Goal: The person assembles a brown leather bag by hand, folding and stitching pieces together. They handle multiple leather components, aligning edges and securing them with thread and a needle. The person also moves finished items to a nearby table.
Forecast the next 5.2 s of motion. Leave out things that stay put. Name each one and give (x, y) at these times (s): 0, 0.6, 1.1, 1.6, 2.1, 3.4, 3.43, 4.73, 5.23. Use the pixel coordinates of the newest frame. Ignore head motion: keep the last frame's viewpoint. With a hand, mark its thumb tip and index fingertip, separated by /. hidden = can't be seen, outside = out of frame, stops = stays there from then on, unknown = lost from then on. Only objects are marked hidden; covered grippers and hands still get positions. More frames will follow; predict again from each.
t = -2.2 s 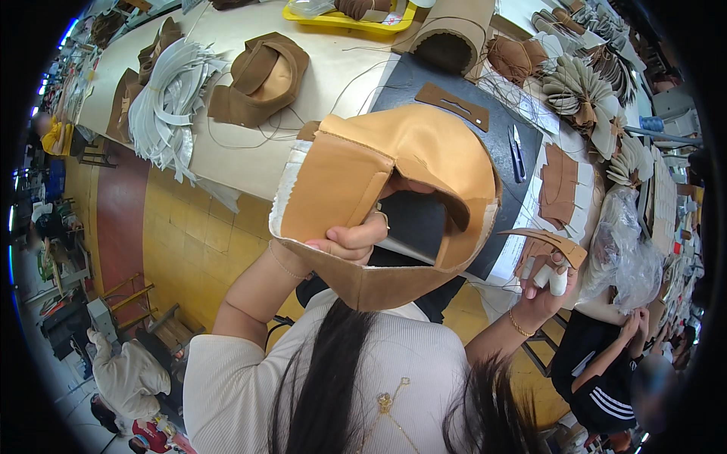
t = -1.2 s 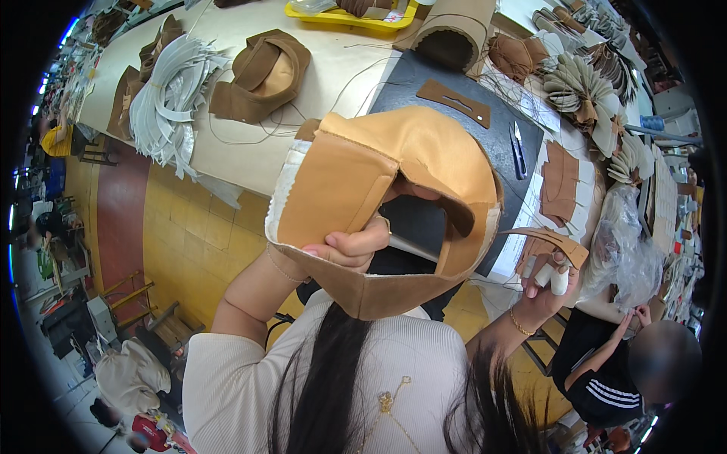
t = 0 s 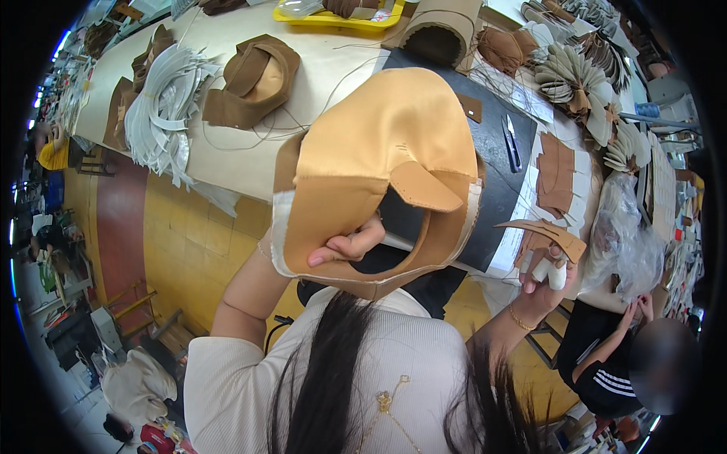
brown leather bag shell with tan lining: (381, 182) (393, 205) (395, 175) (395, 164) (395, 158) (421, 146) stops
slotted tan leather piece: (552, 234) (553, 235) (552, 239) (551, 237) (551, 236) (500, 203) (497, 200) (532, 208) (525, 212)
left hand: (331, 163)/(402, 206) (402, 192)/(423, 174) (385, 174)/(382, 199) (387, 140)/(400, 154) (393, 134)/(395, 136) (423, 193)/(434, 165) (432, 202)/(445, 172) (517, 228)/(521, 215) (511, 215)/(527, 201)
right hand: (564, 262)/(548, 249) (563, 263)/(547, 250) (561, 266)/(549, 251) (560, 266)/(549, 252) (559, 266)/(549, 253) (494, 228)/(490, 214) (495, 226)/(489, 211) (518, 220)/(519, 213) (507, 221)/(511, 204)

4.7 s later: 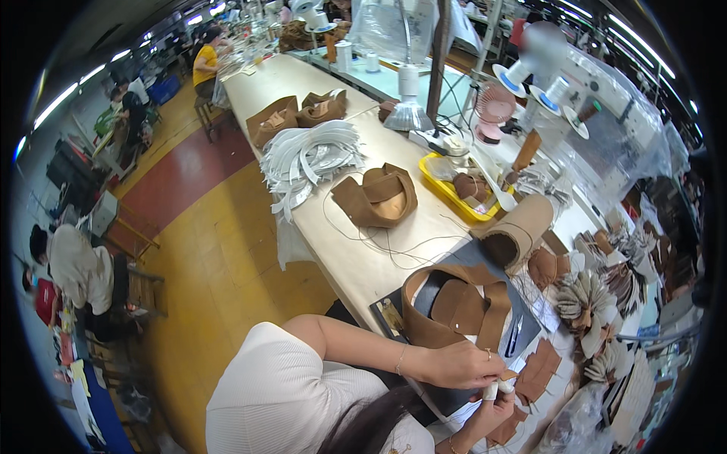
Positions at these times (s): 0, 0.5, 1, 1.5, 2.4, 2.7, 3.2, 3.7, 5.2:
brown leather bag shell with tan lining: (378, 196) (378, 196) (378, 196) (378, 196) (378, 196) (379, 196) (378, 194) (380, 217) (379, 240)
slotted tan leather piece: (507, 375) (501, 374) (507, 366) (510, 372) (527, 398) (524, 385) (520, 382) (517, 371) (515, 361)
left hand: (490, 381)/(497, 373) (490, 368)/(505, 362) (491, 368)/(508, 360) (494, 370)/(505, 361) (431, 244)/(437, 228) (375, 174)/(374, 167) (414, 214)/(400, 208) (336, 174)/(348, 177) (375, 299)/(389, 297)
right hand: (493, 382)/(496, 379) (485, 379)/(494, 370) (486, 380)/(519, 371) (490, 378)/(533, 375) (512, 410)/(555, 414) (511, 397)/(555, 400) (506, 396)/(549, 395) (506, 388)/(547, 384) (512, 378)/(553, 374)

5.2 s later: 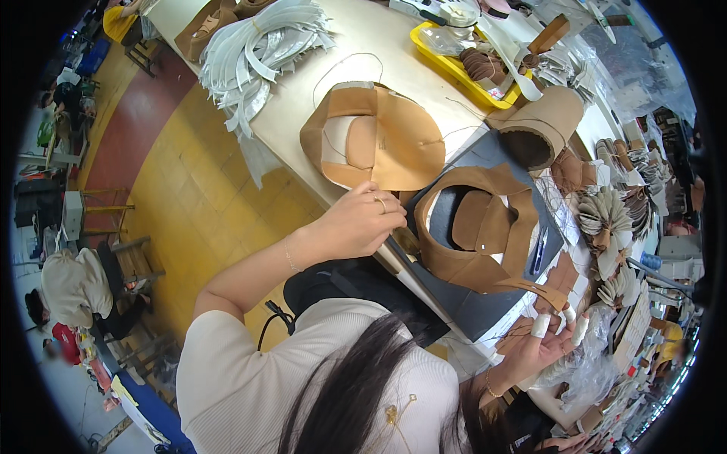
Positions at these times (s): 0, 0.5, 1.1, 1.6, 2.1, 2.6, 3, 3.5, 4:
brown leather bag shell with tan lining: (373, 138) (375, 141) (378, 136) (377, 134) (377, 135) (377, 135) (380, 135) (401, 139) (499, 216)
slotted tan leather piece: (546, 294) (546, 291) (546, 291) (547, 294) (548, 296) (548, 297) (547, 297) (537, 294) (543, 309)
left hand: (382, 221)/(400, 218) (344, 95)/(331, 84) (345, 80)/(345, 71) (343, 78)/(344, 68) (345, 79)/(344, 69) (347, 81)/(346, 71) (347, 81)/(346, 72) (377, 94)/(378, 84) (488, 219)/(497, 203)
right hand: (544, 315)/(582, 315) (543, 314)/(583, 310) (544, 314)/(583, 310) (545, 319)/(583, 314) (546, 319)/(583, 315) (546, 319)/(583, 316) (543, 318)/(582, 315) (533, 315)/(574, 314) (530, 305)/(566, 303)

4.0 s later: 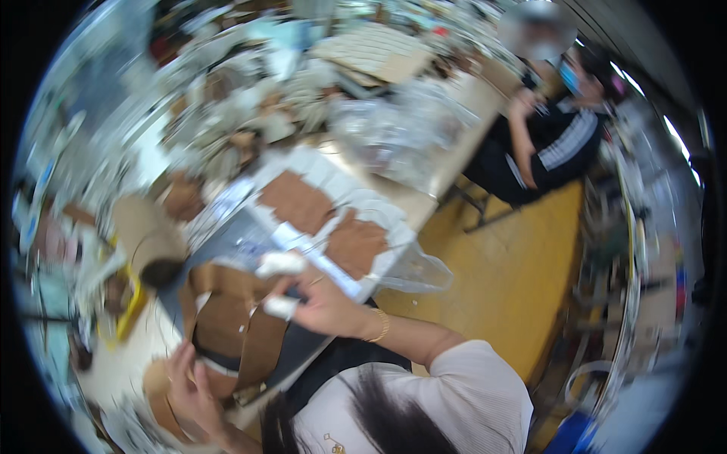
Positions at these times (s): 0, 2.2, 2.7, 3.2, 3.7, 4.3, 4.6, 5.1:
slotted tan leather piece: (273, 293) (87, 149) (191, 170) (269, 210) (277, 229) (280, 232) (296, 241) (339, 213)
left hand: (199, 362)/(190, 346) (48, 152)/(57, 119) (178, 173)/(183, 154) (254, 225)/(251, 212) (272, 245)/(272, 224) (270, 252)/(272, 236) (282, 271)/(281, 228) (180, 413)/(169, 406)
right hand: (272, 306)/(262, 263) outside (333, 174)/(292, 147) (290, 241)/(294, 215) (286, 266)/(289, 250) (294, 270)/(288, 256) (304, 265)/(297, 254) (345, 216)/(339, 208)

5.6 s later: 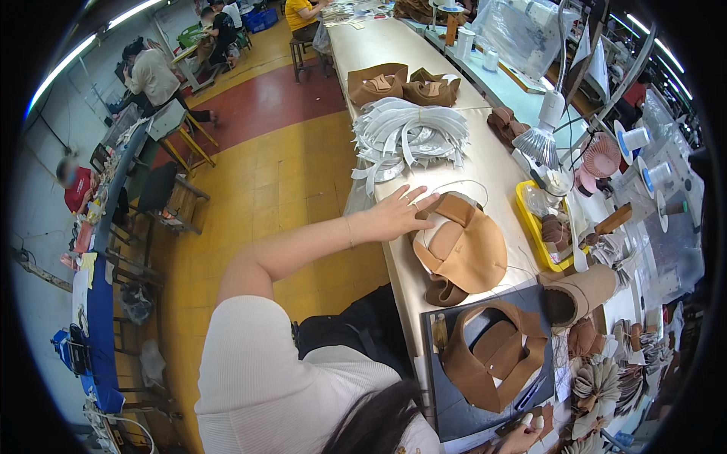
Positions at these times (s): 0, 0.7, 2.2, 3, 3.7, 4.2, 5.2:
brown leather bag shell with tan lining: (495, 354) (495, 354) (401, 159) (274, 68) (376, 62) hidden hidden
brown leather bag shell with tan lining: (460, 244) (462, 206) (207, 118) (261, 65) (369, 38) (373, 38) (377, 32)
brown leather bag shell with tan lining: (377, 85) (377, 85) (377, 85) (377, 85) (377, 85) (377, 85) (355, 45)
slotted tan leather piece: (381, 85) (381, 85) (381, 85) (378, 79) (385, 104) (446, 100) (463, 115)
left hand: (404, 222)/(429, 224) (452, 182)/(456, 161) (203, 91)/(211, 92) (257, 56)/(267, 64) (374, 59)/(368, 60) (377, 59)/(384, 53) (347, 7)/(349, 6)
right hand: (532, 414)/(540, 414) (529, 435)/(548, 442) (397, 61)/(417, 65) (366, 84)/(370, 79) (379, 108)/(390, 100) (430, 95)/(444, 99) (416, 72)/(418, 82)

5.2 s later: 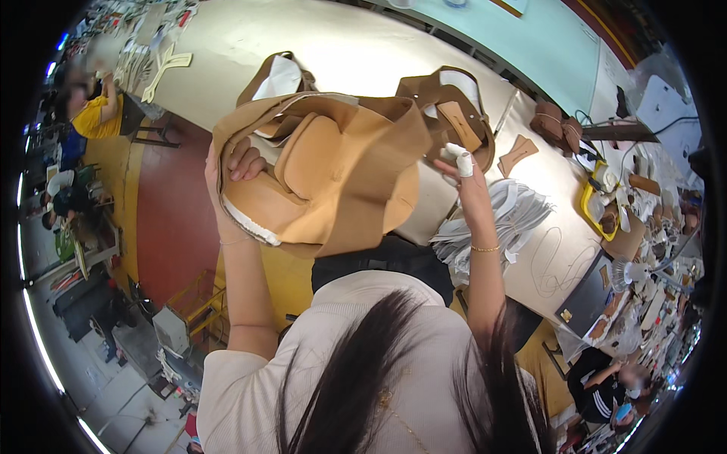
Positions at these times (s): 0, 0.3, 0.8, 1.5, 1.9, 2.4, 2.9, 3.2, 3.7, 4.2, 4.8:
brown leather bag shell with tan lining: (320, 173) (310, 173) (342, 171) (272, 95) (283, 96) stops
brown leather bag shell with tan lining: (451, 111) (451, 111) (451, 111) (451, 111) (451, 111) (451, 111) (444, 110) (468, 108) (394, 138) (400, 137) (403, 146)
slotted tan leather piece: (459, 124) (459, 124) (459, 124) (459, 124) (459, 124) (445, 119) (526, 137) (525, 139) (517, 147) stops
left hand: (217, 136)/(230, 141) (210, 141)/(219, 150) (205, 132)/(232, 113) (303, 115)/(291, 114) (331, 115)/(319, 96) (431, 204)/(436, 191) (469, 180)/(469, 168) (453, 107)/(450, 99) (343, 152)/(350, 160) (365, 140)/(345, 144) (379, 146)/(355, 138)
right hand: (461, 155)/(452, 147) (402, 157)/(425, 117) (407, 146)/(409, 123) (480, 170)/(483, 159) (492, 160)/(499, 152) (454, 138)/(456, 124) (512, 146)/(533, 144) (507, 151)/(516, 149) (444, 152)/(451, 137) (396, 119)/(402, 95) (422, 128)/(425, 105)

